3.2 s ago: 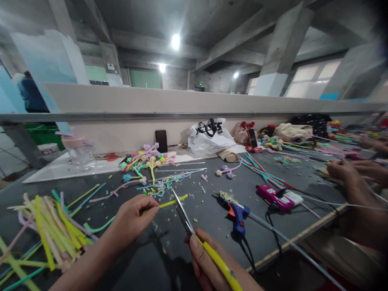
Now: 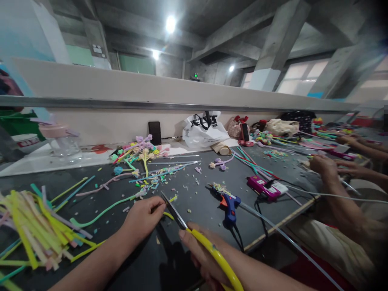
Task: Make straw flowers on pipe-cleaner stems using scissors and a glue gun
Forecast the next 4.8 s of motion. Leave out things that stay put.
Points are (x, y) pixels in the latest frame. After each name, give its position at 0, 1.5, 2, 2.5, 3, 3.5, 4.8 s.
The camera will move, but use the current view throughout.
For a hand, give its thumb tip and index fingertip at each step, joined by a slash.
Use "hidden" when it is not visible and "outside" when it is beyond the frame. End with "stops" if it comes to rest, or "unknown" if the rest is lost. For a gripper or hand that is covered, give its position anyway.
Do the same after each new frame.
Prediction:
scissors with yellow and red handles: (189, 231) (194, 225) (196, 226) (189, 230) (196, 227) (195, 228) (187, 228)
yellow pipe cleaner: (121, 234) (164, 203) (162, 198) (142, 217) (164, 199) (162, 197) (165, 201)
left hand: (164, 205)/(163, 215) (162, 203)/(164, 208) (158, 199)/(160, 205) (163, 203)/(165, 209) (161, 198)/(162, 206) (160, 197)/(160, 204) (163, 202)/(166, 207)
right hand: (183, 231)/(185, 244) (192, 222)/(188, 238) (192, 223)/(191, 248) (183, 228)/(180, 242) (191, 223)/(188, 250) (190, 225)/(186, 241) (180, 227)/(181, 242)

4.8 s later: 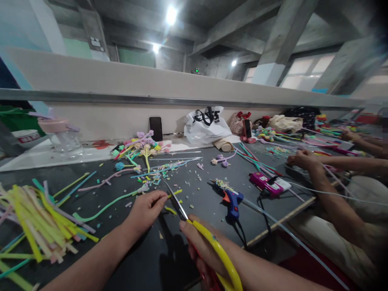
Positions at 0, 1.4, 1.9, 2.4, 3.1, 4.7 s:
yellow pipe cleaner: (168, 196) (169, 197) (147, 206) (141, 209) stops
right hand: (184, 223)/(185, 237) (181, 218)/(181, 239) (185, 214)/(186, 232) (189, 212)/(187, 231) (182, 219)/(183, 232) (184, 221)/(184, 235)

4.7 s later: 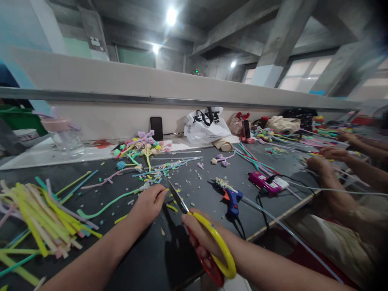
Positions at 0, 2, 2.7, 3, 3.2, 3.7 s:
yellow pipe cleaner: (144, 205) (168, 191) stops

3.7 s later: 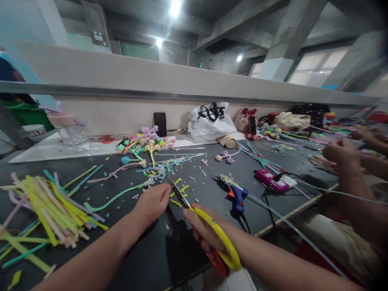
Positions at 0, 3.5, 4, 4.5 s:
left hand: (169, 190)/(168, 200) (162, 179)/(166, 185) (166, 185)/(167, 190) (164, 184)/(166, 190)

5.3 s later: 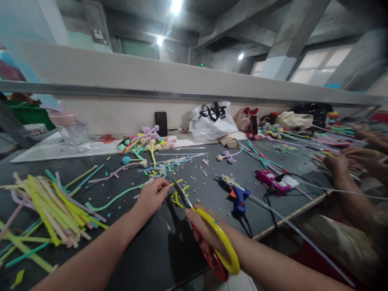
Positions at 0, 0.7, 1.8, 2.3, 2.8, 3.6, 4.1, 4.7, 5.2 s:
left hand: (169, 187)/(170, 191) (170, 187)/(170, 191) (171, 188)/(170, 192) (169, 189)/(169, 193) (169, 189)/(169, 193) (171, 190)/(170, 195) (167, 182)/(167, 189) (169, 178)/(169, 184) (173, 185)/(171, 188)
right hand: (188, 211)/(191, 224) (187, 213)/(188, 224) (187, 214)/(188, 226) (187, 218)/(190, 228) (188, 221)/(192, 229) (189, 211)/(192, 226) unknown

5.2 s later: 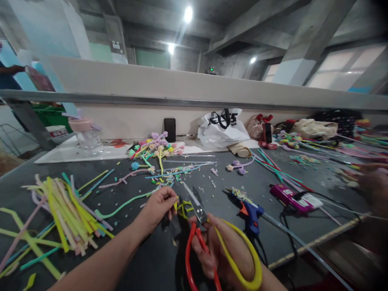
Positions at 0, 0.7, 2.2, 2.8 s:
scissors with yellow and red handles: (203, 221) (209, 198) (211, 192) (211, 192)
yellow pipe cleaner: (177, 200) (173, 212) stops
mint-green pipe-cleaner stem with flower: (126, 203) (126, 203) (147, 192) (142, 196)
left hand: (179, 198)/(177, 201) (177, 199)/(175, 204) (151, 191)/(155, 187) (156, 174)/(154, 182)
right hand: (206, 211)/(188, 219) (203, 203)/(210, 184) unknown

